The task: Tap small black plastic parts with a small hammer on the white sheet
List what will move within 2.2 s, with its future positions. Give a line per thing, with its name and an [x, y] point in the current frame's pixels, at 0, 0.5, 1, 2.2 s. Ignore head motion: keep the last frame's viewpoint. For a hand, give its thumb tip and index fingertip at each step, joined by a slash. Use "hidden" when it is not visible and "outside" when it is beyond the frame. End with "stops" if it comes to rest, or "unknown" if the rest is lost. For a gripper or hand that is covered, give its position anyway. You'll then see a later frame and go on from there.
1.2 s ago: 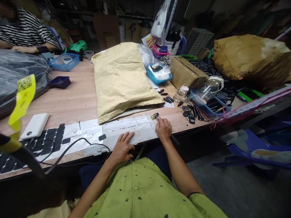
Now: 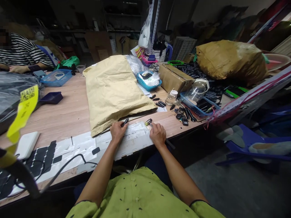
small hammer with yellow and black head: [153, 128] [154, 128] [148, 132] [155, 126]
small black plastic part: [125, 122] [131, 134] stops
left hand: [126, 124]/[125, 123] [132, 135]/[132, 133] [132, 136]/[133, 134] [134, 136]/[134, 134]
right hand: [153, 128]/[151, 124] [154, 128]/[151, 124] [149, 134]/[144, 130] [156, 127]/[152, 123]

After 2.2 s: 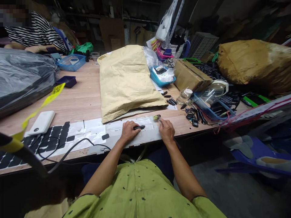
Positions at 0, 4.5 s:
left hand: [139, 129]/[140, 127] [121, 104]/[119, 101]

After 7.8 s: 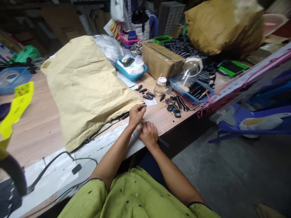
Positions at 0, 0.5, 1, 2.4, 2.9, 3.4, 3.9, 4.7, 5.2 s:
small hammer with yellow and black head: [145, 128] [147, 123] [148, 122] [148, 122] [144, 127] [135, 135] [130, 138] [151, 121] [150, 120]
small black plastic part: hidden hidden [101, 129] [122, 138] [122, 135] [123, 134] [122, 134] [124, 134] [131, 163]
left hand: [144, 108]/[147, 107] [96, 135]/[100, 131] [97, 130]/[102, 125] [123, 139]/[123, 136] [123, 136]/[123, 134] [124, 136]/[125, 133] [124, 136]/[125, 134] [124, 135]/[125, 133] [127, 160]/[131, 159]
right hand: [142, 128]/[140, 123] [147, 124]/[144, 120] [148, 123]/[145, 119] [147, 123]/[145, 118] [143, 129]/[139, 125] [134, 137]/[128, 132] [130, 139]/[123, 135] [150, 121]/[147, 117] [149, 121]/[146, 117]

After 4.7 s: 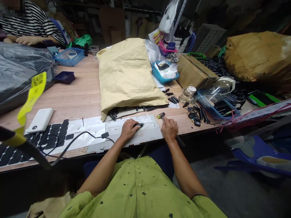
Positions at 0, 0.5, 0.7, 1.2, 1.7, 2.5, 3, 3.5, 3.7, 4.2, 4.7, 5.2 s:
small black plastic part: [139, 125] [141, 149] hidden hidden hidden hidden hidden hidden hidden hidden hidden hidden
small black plastic part: hidden hidden hidden hidden [109, 117] [137, 123] [138, 122] stops
left hand: [138, 125]/[139, 125] [139, 145]/[141, 147] [135, 152]/[136, 154] [123, 123]/[122, 126] [112, 120]/[111, 121] [136, 126]/[137, 123] [137, 125]/[138, 122] stops

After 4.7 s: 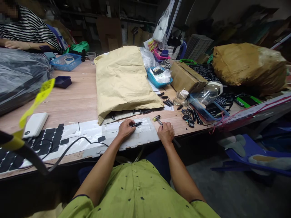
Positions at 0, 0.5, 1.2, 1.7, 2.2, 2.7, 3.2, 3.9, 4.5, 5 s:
small hammer with yellow and black head: [161, 124] [161, 123] [148, 126] [143, 127] [156, 124] stops
small black plastic part: [136, 124] [137, 124] [137, 124] [136, 124] [137, 124] [138, 159] hidden hidden hidden hidden
small black plastic part: hidden hidden hidden hidden hidden hidden hidden [110, 118] [132, 127] [135, 129]
left hand: [133, 127]/[135, 124] [134, 127]/[136, 124] [135, 126]/[137, 124] [134, 127]/[136, 120] [135, 127]/[137, 123] [136, 157]/[138, 157] [137, 162]/[137, 161] [110, 120]/[109, 120] [132, 129]/[134, 127] [134, 129]/[135, 127]
right hand: [161, 126]/[160, 124] [161, 126]/[159, 123] [149, 129]/[143, 123] [145, 130]/[139, 125] [157, 125]/[152, 120] stops

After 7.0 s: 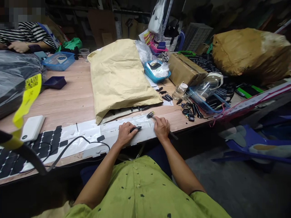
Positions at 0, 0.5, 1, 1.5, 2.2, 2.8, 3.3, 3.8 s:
small hammer with yellow and black head: [156, 121] [156, 120] [155, 120] [155, 120] [155, 120] [148, 128] [143, 130] [160, 121]
left hand: [136, 130]/[137, 129] [135, 152]/[137, 149] [113, 112]/[109, 112] [133, 127]/[133, 124] [134, 127]/[134, 126] stops
right hand: [157, 122]/[154, 117] [157, 122]/[154, 118] [156, 122]/[153, 118] [156, 123]/[153, 118] [157, 122]/[153, 117] [149, 130]/[143, 125] [146, 132]/[139, 128] [161, 121]/[156, 118]

